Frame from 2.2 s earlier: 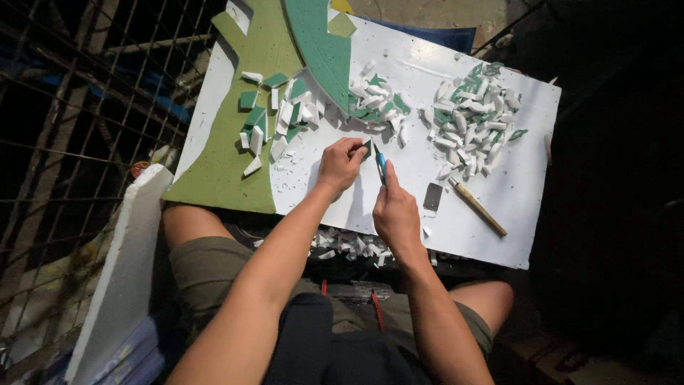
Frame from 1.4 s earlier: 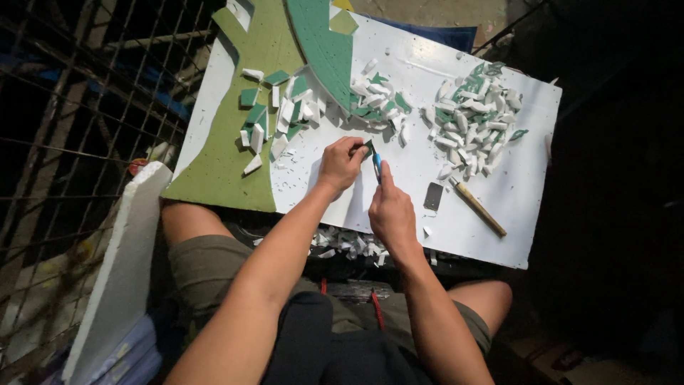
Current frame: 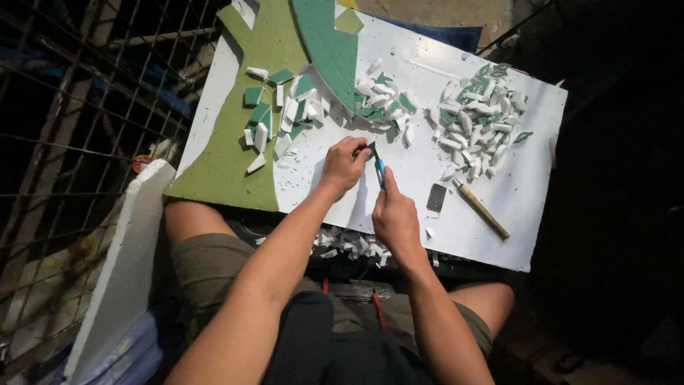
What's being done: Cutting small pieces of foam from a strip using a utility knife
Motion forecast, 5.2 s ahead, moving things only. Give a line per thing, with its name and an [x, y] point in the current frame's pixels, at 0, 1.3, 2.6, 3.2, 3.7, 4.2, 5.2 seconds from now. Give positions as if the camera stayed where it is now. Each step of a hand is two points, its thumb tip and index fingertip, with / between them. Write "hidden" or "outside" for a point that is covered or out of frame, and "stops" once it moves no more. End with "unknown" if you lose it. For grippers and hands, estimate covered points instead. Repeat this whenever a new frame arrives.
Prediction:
blue utility knife: [381, 170] [386, 184] [379, 183] [390, 196] [394, 144] [408, 148] [397, 186]
right hand: [381, 195]/[383, 169] [387, 202]/[393, 180] [381, 190]/[385, 175] [386, 207]/[389, 198] [378, 162]/[391, 155] [388, 159]/[401, 155] [399, 192]/[405, 176]

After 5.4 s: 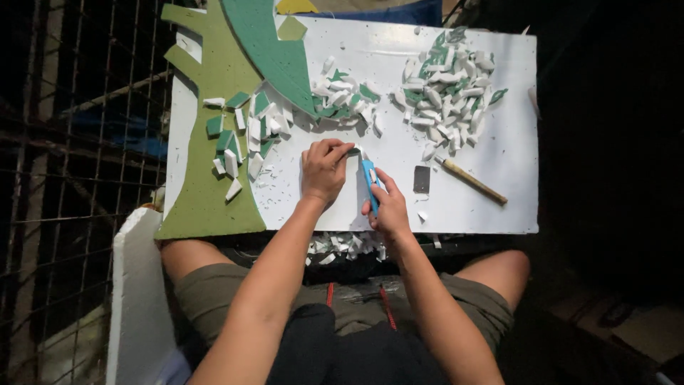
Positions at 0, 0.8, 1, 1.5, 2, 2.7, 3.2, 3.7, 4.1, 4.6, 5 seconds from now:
blue utility knife: [370, 180] [368, 184] [367, 184] [365, 182] [362, 177] [372, 178] [382, 187] [378, 180] [378, 177] [376, 176] [405, 210]
right hand: [374, 184]/[376, 168] [373, 189]/[373, 173] [372, 187]/[372, 172] [370, 188]/[370, 172] [367, 182]/[367, 167] [375, 185]/[377, 167] [384, 206]/[385, 179] [384, 198]/[379, 172] [387, 193]/[380, 169] [388, 195]/[380, 171] [410, 229]/[406, 204]

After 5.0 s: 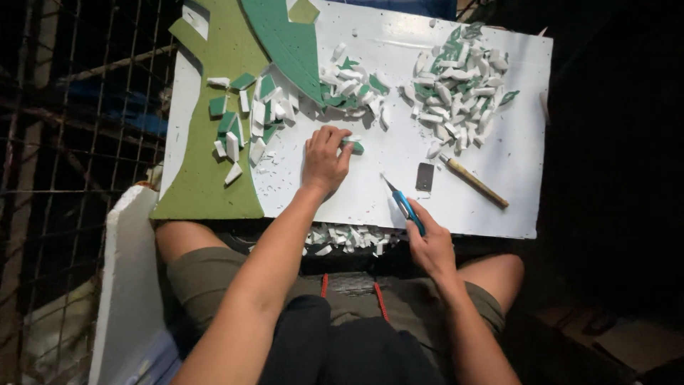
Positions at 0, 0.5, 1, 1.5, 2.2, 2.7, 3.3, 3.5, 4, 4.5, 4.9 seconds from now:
blue utility knife: [405, 206] [388, 220] [395, 227] [389, 179] [371, 174] [366, 176] [362, 174] [361, 174] [358, 170] [357, 176] [352, 173]
small green and white foam piece: [355, 144] [353, 150] [348, 149] [346, 146] [345, 147] [343, 146] [343, 146] [343, 146] [342, 148] [345, 144] [341, 140]
left hand: [351, 145]/[350, 136] [348, 156]/[348, 145] [344, 156]/[343, 151] [342, 149]/[342, 143] [346, 152]/[343, 144] [345, 152]/[343, 143] [345, 152]/[344, 145] [345, 151]/[344, 145] [345, 153]/[342, 146] [346, 156]/[341, 139] [345, 146]/[339, 138]
right hand: [409, 226]/[407, 201] [390, 234]/[387, 225] [397, 237]/[399, 240] [391, 190]/[387, 182] [372, 182]/[374, 161] [369, 185]/[368, 166] [364, 183]/[364, 165] [362, 181]/[362, 163] [360, 177]/[359, 160] [361, 175]/[360, 163] [357, 169]/[355, 160]

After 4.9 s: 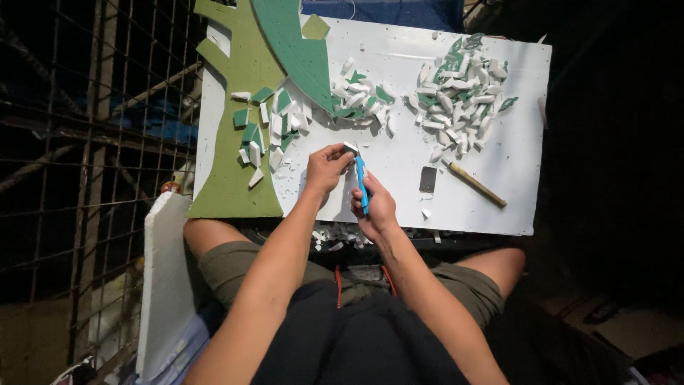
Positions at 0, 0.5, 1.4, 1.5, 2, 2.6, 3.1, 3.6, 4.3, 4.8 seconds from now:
blue utility knife: [361, 180] [360, 178] [360, 178] [360, 178] [359, 181] [357, 179] [363, 175] [376, 178] [359, 173] [358, 170]
right hand: [366, 177]/[364, 168] [362, 175]/[361, 165] [363, 178]/[364, 167] [362, 177]/[363, 166] [361, 180]/[363, 170] [360, 182]/[362, 169] [364, 175]/[365, 163] [375, 192]/[382, 170] [364, 196]/[362, 171] [363, 197]/[364, 170]

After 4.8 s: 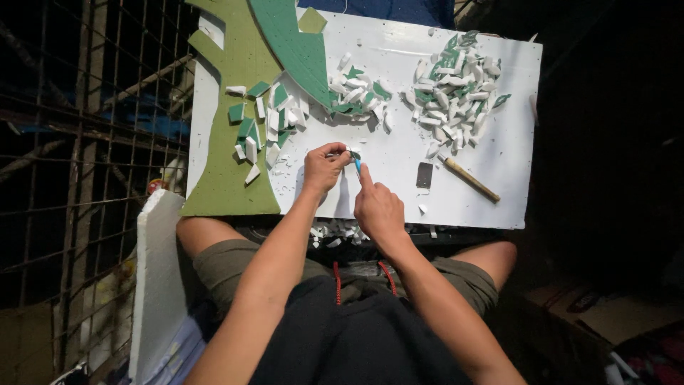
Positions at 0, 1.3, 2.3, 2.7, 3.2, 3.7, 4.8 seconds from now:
blue utility knife: [358, 167] [372, 144] [384, 191] [374, 184] [369, 183] [365, 179] [391, 203]
right hand: [364, 193]/[363, 166] [357, 160]/[368, 149] [373, 201]/[376, 204] [375, 194]/[379, 178] [372, 191]/[375, 175] [368, 186]/[371, 171] [381, 220]/[390, 204]

